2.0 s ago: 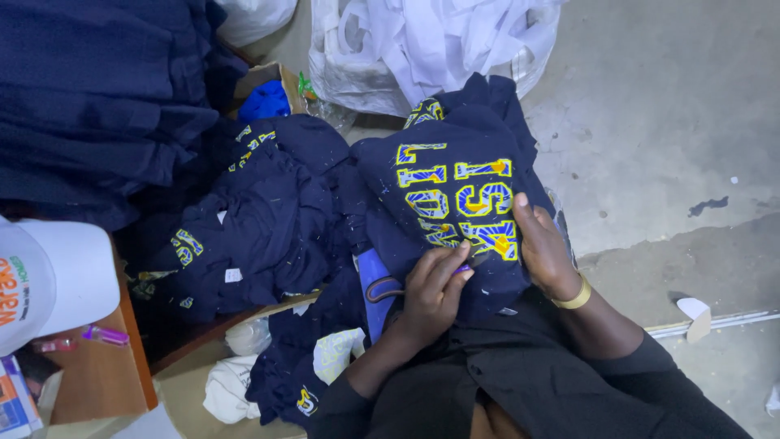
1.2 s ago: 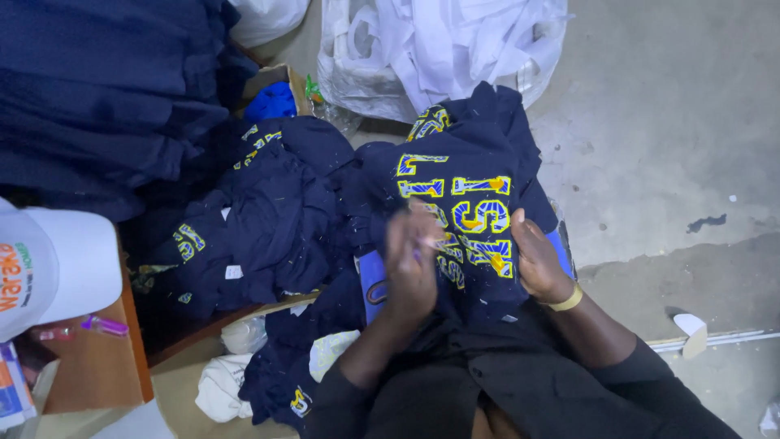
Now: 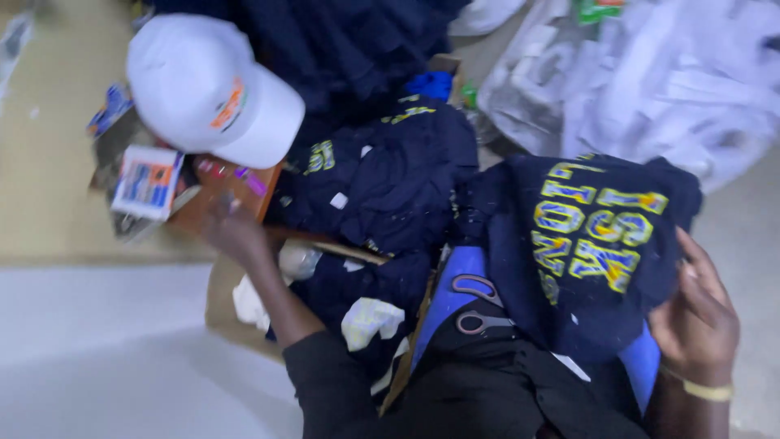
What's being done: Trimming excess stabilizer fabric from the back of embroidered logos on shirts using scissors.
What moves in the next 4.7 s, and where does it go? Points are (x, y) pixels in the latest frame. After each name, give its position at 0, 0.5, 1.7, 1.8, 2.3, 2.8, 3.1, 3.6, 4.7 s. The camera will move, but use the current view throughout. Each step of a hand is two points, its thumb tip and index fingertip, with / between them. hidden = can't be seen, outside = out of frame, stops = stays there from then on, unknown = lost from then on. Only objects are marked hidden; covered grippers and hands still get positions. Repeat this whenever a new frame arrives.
navy shirt with ISK LIONS logo: (587, 244) (608, 229) (609, 239) (606, 241) (575, 254) (578, 237) (605, 232) (605, 238) (684, 252)
white stabilizer sheet with stitched logo: hidden hidden (653, 253) (654, 263) (671, 252) (600, 152) (600, 157) (542, 166) (580, 237)
left hand: (236, 203)/(227, 192) (584, 292)/(577, 253) (570, 218)/(586, 200) (575, 226)/(587, 202) (561, 274)/(583, 256) (529, 235)/(534, 189) (534, 202)/(534, 200) (499, 150)/(498, 156) (537, 231)/(528, 198)
right hand: (685, 278)/(678, 235) (559, 305)/(544, 267) (690, 236)/(682, 242) (704, 247)/(697, 248) (760, 228)/(752, 231) (641, 187)/(665, 172) (535, 246)/(537, 230) (542, 280)/(549, 268) (617, 255)/(624, 252)

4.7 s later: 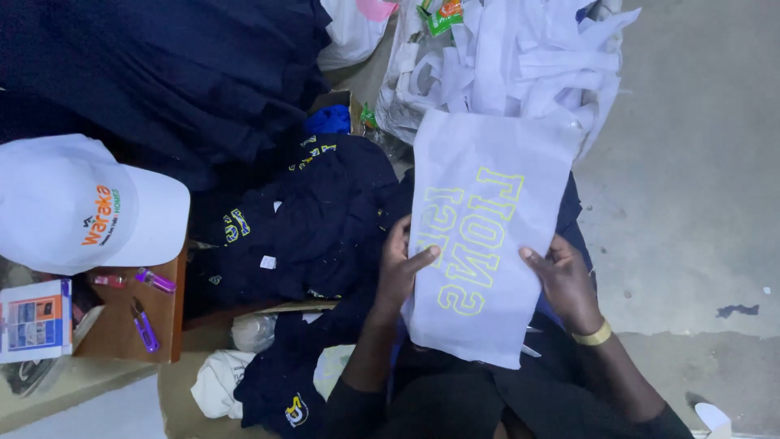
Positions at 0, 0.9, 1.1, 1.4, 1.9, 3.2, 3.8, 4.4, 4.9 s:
navy shirt with ISK LIONS logo: (563, 226) (557, 225) (559, 223) (555, 223) (572, 226) (510, 236) (548, 217) (504, 209) (500, 245)
white stabilizer sheet with stitched logo: (481, 238) (465, 248) (468, 247) (467, 243) (482, 235) (443, 241) (437, 224) (441, 216) (453, 231)
narrow white stabilizer strip: hidden hidden hidden hidden (323, 219) (519, 255) (542, 188) hidden hidden
long white stabilizer strip: hidden hidden hidden hidden hidden (719, 285) (513, 266) (538, 53) hidden
left hand: (442, 247)/(428, 216) (423, 210)/(418, 215) (418, 212)/(412, 218) (414, 205)/(410, 212) (320, 209)/(317, 212) (482, 246)/(476, 239) (491, 238)/(493, 242) (469, 250)/(466, 230) (391, 280)/(389, 274)
right hand: (516, 244)/(522, 238) (500, 259)/(508, 266) (501, 259)/(513, 270) (491, 257)/(503, 271) (510, 258)/(512, 259) (744, 241)/(760, 265) (498, 258)/(496, 259) (517, 58)/(525, 66) (539, 169)/(534, 171)

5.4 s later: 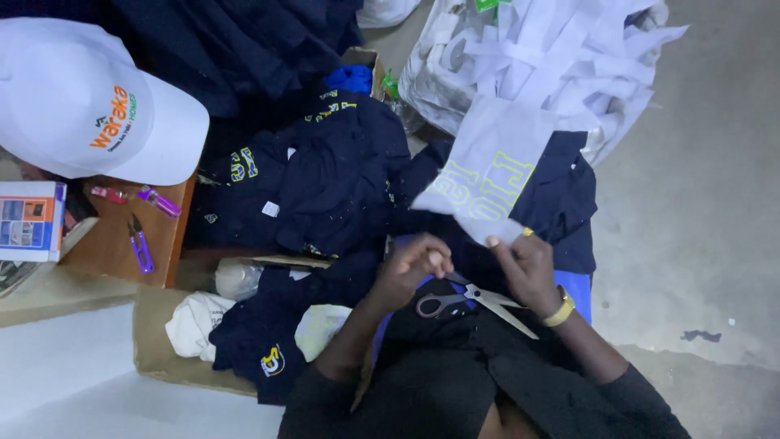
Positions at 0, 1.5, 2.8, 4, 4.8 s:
navy shirt with ISK LIONS logo: (536, 213) (481, 219) (467, 202) (458, 206) (459, 201)
large black-handled scissors: (473, 294) (362, 223) (457, 299) (471, 270) (474, 232)
white stabilizer sheet with stitched logo: (490, 177) (551, 162) (562, 177) (553, 180) (549, 186)
left hand: (437, 259)/(448, 252) (386, 267)/(377, 244) (437, 336)/(437, 321) (476, 305)/(476, 303) (478, 282)/(492, 279)
right hand: (496, 246)/(497, 244) (535, 215)/(548, 227) (530, 219)/(513, 227) (497, 270)/(490, 285) (508, 294)/(490, 278)

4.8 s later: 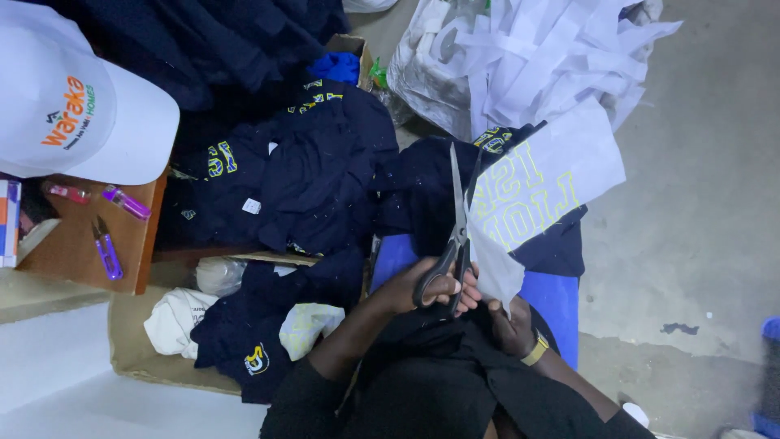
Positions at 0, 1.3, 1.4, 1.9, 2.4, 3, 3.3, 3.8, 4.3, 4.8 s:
navy shirt with ISK LIONS logo: (445, 201) (471, 237) (470, 245) (535, 179) (530, 173) (462, 208) (487, 193) (482, 201) (470, 200) (478, 201)
large black-handled scissors: (459, 234) (410, 132) (391, 175) (425, 198) (414, 164) (498, 113) (473, 173) (458, 287) (474, 262) (485, 257)
white stabilizer sheet with stitched logo: (536, 189) (524, 198) (512, 198) (522, 211) (528, 220) (545, 208) (563, 201) (584, 204) (569, 210) (563, 232)
left hand: (462, 287)/(476, 282) (448, 177)/(435, 148) (428, 219)/(415, 194) (459, 244)/(445, 228) (446, 215)/(441, 190) (494, 151)/(492, 127) (484, 215)/(477, 200) (432, 322)/(431, 311) (457, 300)/(448, 291) (466, 305)/(455, 291)
right hand: (492, 298)/(474, 281) (616, 235)/(610, 230) (606, 198)/(605, 204) (473, 258)/(501, 238) (468, 245)/(474, 235) (480, 237)/(483, 255) (519, 226)/(526, 268) (549, 223)/(544, 268) (519, 241)/(527, 273) (501, 275)/(501, 264)

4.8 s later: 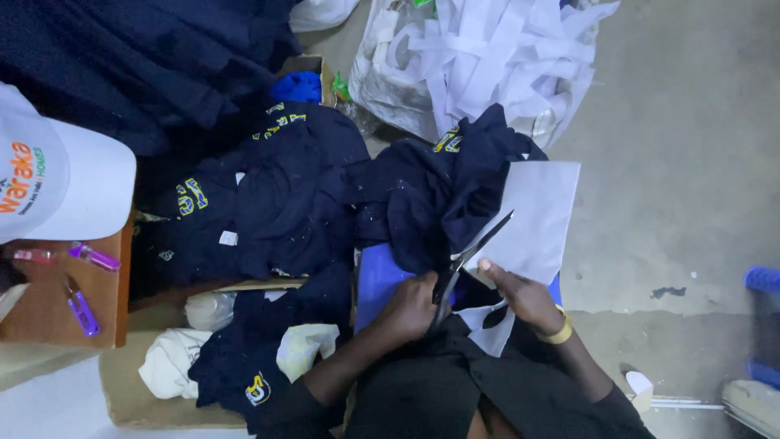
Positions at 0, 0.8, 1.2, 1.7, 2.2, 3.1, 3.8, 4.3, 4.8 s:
navy shirt with ISK LIONS logo: (445, 207) (452, 207) (440, 203) (442, 204) (425, 199) (268, 352) (290, 323) stops
navy shirt with ISK LIONS logo: (459, 139) (459, 139) (459, 139) (459, 139) (459, 139) (459, 139) (459, 139) (468, 168) (497, 221)
large black-handled scissors: (459, 261) (453, 260) (450, 252) (449, 239) (454, 191) (151, 364) (410, 298) (427, 281) (429, 310)
white stabilizer sheet with stitched logo: (530, 226) (514, 246) (509, 242) (511, 245) (507, 224) (235, 432) (284, 373) stops
white stabilizer offcut: hidden hidden hidden hidden (504, 238) (524, 158) (481, 81) hidden hidden
left hand: (448, 312)/(436, 299) (454, 303)/(438, 298) (451, 299)/(456, 294) (446, 272)/(431, 269) (453, 219)/(440, 197) (179, 401)/(175, 389) (378, 309)/(387, 294) (396, 300)/(402, 291) (389, 322)/(400, 301)
right hand: (477, 278)/(476, 266) (446, 268)/(452, 263) (445, 269)/(455, 270) (436, 270)/(449, 259) (488, 264)/(490, 270) (511, 174)/(505, 189) (482, 100)/(481, 91) (509, 121)/(505, 122) (595, 205)/(590, 185)

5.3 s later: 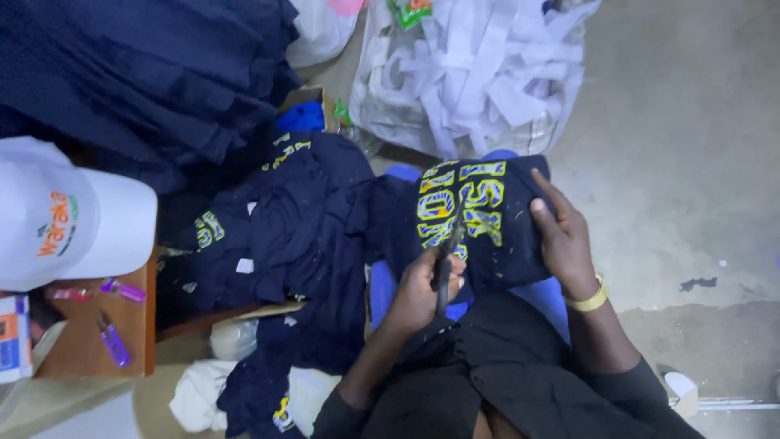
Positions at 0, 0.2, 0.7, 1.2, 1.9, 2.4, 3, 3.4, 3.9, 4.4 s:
navy shirt with ISK LIONS logo: (469, 219) (480, 214) (458, 201) (468, 213) (469, 232) (474, 235) (479, 240) (480, 243) (484, 246) (477, 248)
purple thread snips: (113, 341) (113, 341) (113, 341) (113, 341) (116, 316) (443, 271) (461, 279) (441, 267) (450, 281) (449, 281)
large black-handled scissors: (446, 259) (446, 189) (484, 307) (484, 307) hidden hidden hidden hidden hidden hidden
left hand: (461, 276)/(454, 260) (446, 227)/(434, 219) (451, 298)/(454, 297) (454, 286)/(461, 282) (121, 321)/(125, 317) (464, 279)/(453, 251) (465, 280)/(454, 256) (450, 280)/(436, 254) (444, 295)/(444, 271) (437, 296)/(448, 272)
right hand: (539, 198)/(538, 169) (545, 200)/(573, 171) (496, 213)/(487, 197) (532, 237)/(530, 217) (491, 282)/(481, 257) (476, 280)/(485, 256) (485, 291)/(482, 260) (505, 293)/(494, 258) (521, 293)/(495, 256) (509, 290)/(486, 252)

